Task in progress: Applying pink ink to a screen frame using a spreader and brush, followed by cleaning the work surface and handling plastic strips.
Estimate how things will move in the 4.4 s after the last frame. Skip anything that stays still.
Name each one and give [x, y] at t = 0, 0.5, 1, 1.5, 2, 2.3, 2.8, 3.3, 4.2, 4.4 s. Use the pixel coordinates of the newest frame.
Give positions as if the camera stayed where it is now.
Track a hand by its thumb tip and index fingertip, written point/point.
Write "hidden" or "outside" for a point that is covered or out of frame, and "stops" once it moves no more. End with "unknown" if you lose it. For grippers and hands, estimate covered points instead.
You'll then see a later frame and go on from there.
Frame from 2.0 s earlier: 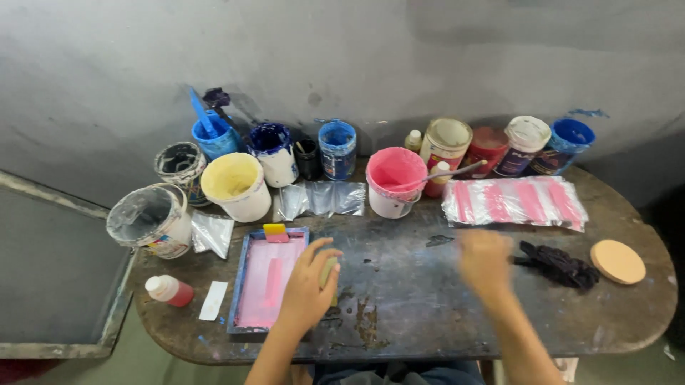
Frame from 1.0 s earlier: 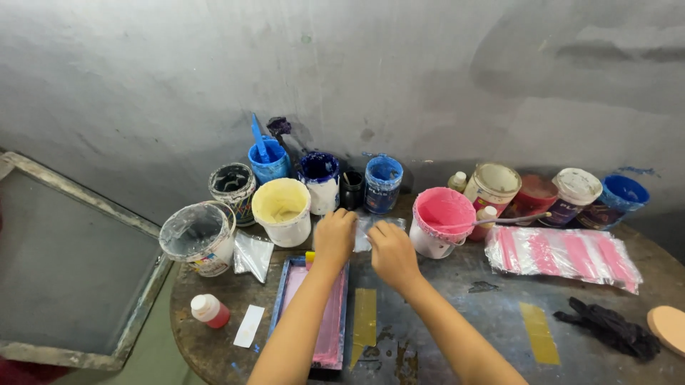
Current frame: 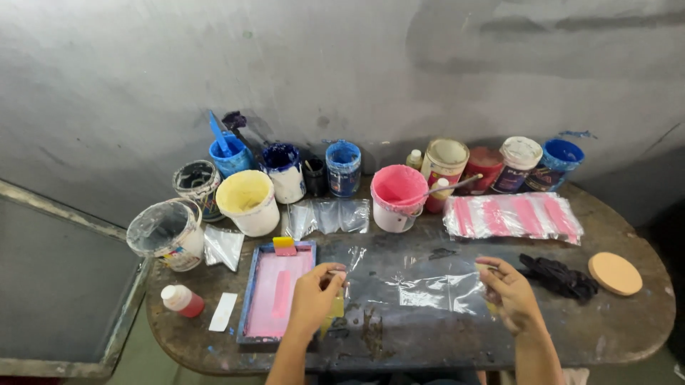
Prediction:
clear plastic strip: [414, 284] [412, 291] [412, 293] [414, 296] [420, 271] [416, 288] [410, 294] stops
left hand: [342, 275]/[346, 270] [357, 299]/[339, 272] [383, 318]/[362, 284] [350, 288]/[346, 268] [349, 274]/[358, 275] [349, 307]/[360, 299] [360, 307]/[358, 285] [378, 314]/[367, 286] [367, 312]/[355, 287] [366, 313]/[353, 287]
right hand: [481, 271]/[477, 263] [487, 277]/[487, 266] [465, 303]/[465, 277] [483, 274]/[478, 262] [489, 268]/[488, 260] [487, 310]/[482, 309] [473, 302]/[462, 284] [463, 303]/[456, 285] [475, 300]/[472, 284] [475, 300]/[473, 284]

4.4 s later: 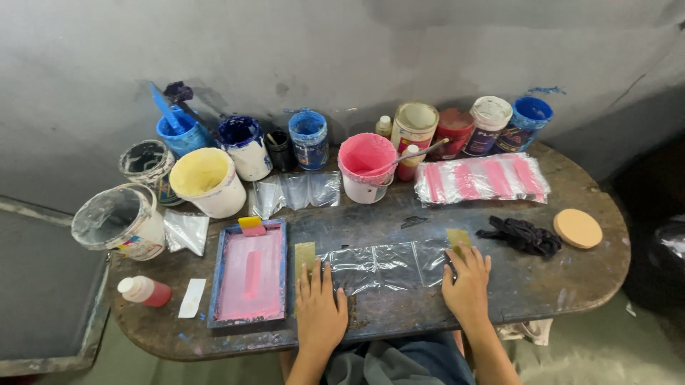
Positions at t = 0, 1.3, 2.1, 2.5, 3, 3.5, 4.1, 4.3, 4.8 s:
left hand: [341, 289]/[327, 263] [340, 288]/[326, 262] [339, 288]/[325, 262] [338, 289]/[324, 263] [338, 290]/[323, 262] [338, 289]/[321, 262] [338, 290]/[326, 263] [293, 302]/[285, 277] [211, 318]/[215, 301]
right hand: [449, 266]/[446, 250] [451, 266]/[449, 249] [439, 260]/[447, 242] [442, 260]/[449, 241] [444, 260]/[450, 239] [444, 260]/[449, 238] [451, 257]/[450, 238] [438, 270]/[436, 252] [296, 298]/[290, 274]

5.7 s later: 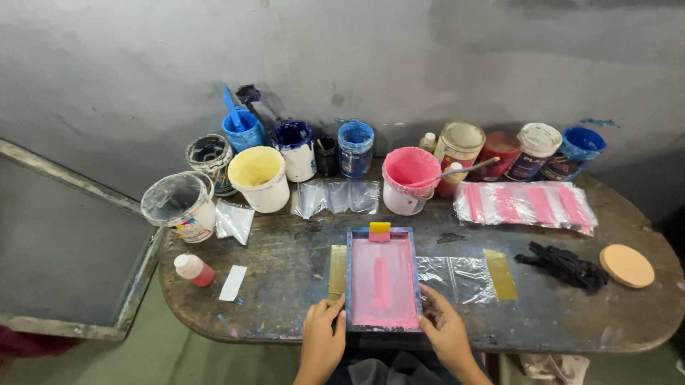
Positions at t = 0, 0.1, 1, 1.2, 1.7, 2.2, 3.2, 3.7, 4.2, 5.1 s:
long pink-coated ink stick: [453, 172] [453, 172] [453, 172] [453, 172] [453, 172] [453, 172] [451, 163] [456, 159] [474, 172] [482, 184]
left hand: [342, 310]/[344, 295] [341, 312]/[343, 295] [332, 309]/[335, 295] [333, 309]/[335, 288] [335, 310]/[338, 288] [333, 308]/[335, 285] [336, 219]/[346, 216] stops
right hand: [417, 316]/[420, 285] [416, 315]/[418, 285] [406, 314]/[407, 285] [409, 313]/[408, 285] [409, 314]/[409, 282] [411, 310]/[410, 286] [457, 157]/[455, 160] [467, 149]/[457, 155] [508, 167]/[501, 167] [523, 193]/[519, 189]

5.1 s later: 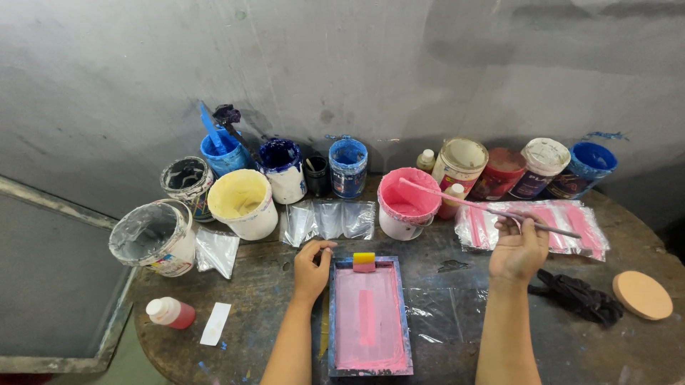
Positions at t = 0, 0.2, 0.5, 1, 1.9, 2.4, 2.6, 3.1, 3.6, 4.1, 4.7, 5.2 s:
long pink-coated ink stick: [487, 210] [488, 211] [468, 227] [431, 249] [437, 248] [437, 249] [437, 248] [441, 252] [444, 260] stops
right hand: [533, 219]/[528, 215] [537, 221]/[533, 218] [514, 218]/[511, 218] [455, 228]/[452, 229] [463, 228]/[459, 228] [462, 231]/[460, 231] [461, 235]/[460, 234] [466, 243]/[464, 241] [474, 256]/[472, 254] [475, 259]/[474, 255] [466, 259]/[465, 255] [474, 259]/[473, 255]

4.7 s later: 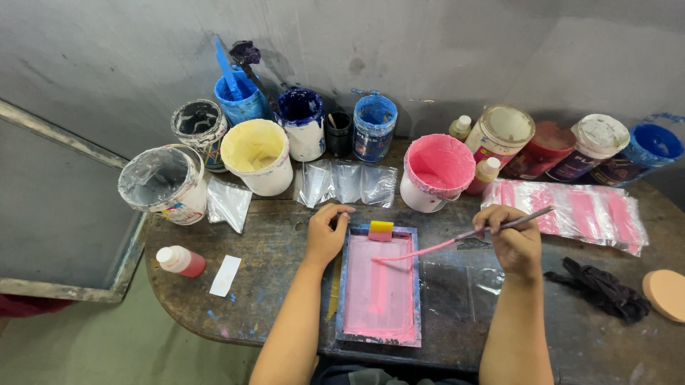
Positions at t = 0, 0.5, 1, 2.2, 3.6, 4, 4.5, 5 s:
small yellow squeegee: [381, 230] [381, 230] [381, 230] [381, 230] [379, 317] [378, 257] [365, 280] [369, 273]
long pink-coated ink stick: [464, 235] [471, 236] [505, 215] [516, 185] stops
left hand: [345, 214]/[354, 212] [344, 214]/[354, 213] [345, 214]/[356, 212] [351, 214]/[360, 212] [343, 283]/[353, 250] stops
right hand: [495, 239]/[495, 235] [505, 240]/[505, 236] [560, 226]/[558, 221] [437, 215]/[427, 213] [396, 325]/[377, 317] [380, 258]/[375, 257] [378, 287]/[363, 281] [378, 275]/[371, 275]

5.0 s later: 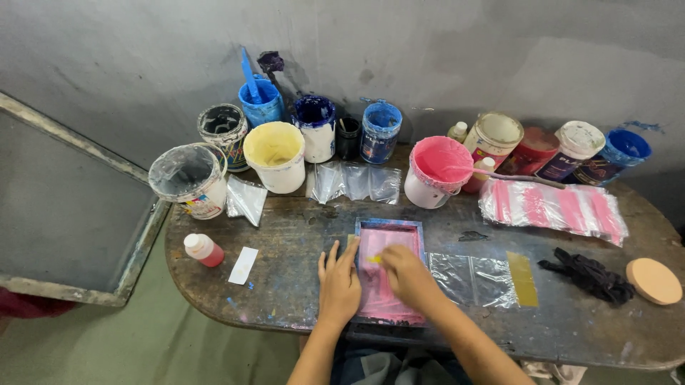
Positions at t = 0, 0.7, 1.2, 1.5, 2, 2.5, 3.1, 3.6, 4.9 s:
small yellow squeegee: [377, 261] [370, 228] [369, 285] [375, 304] [383, 247] [394, 306] [399, 260] [405, 270] [392, 300]
right hand: [385, 264]/[378, 264] [382, 233]/[378, 234] [383, 289]/[373, 285] [393, 309]/[377, 305] [399, 253]/[385, 249] [412, 311]/[396, 304] [414, 266]/[398, 263] [425, 281]/[408, 274] [399, 302]/[404, 316]

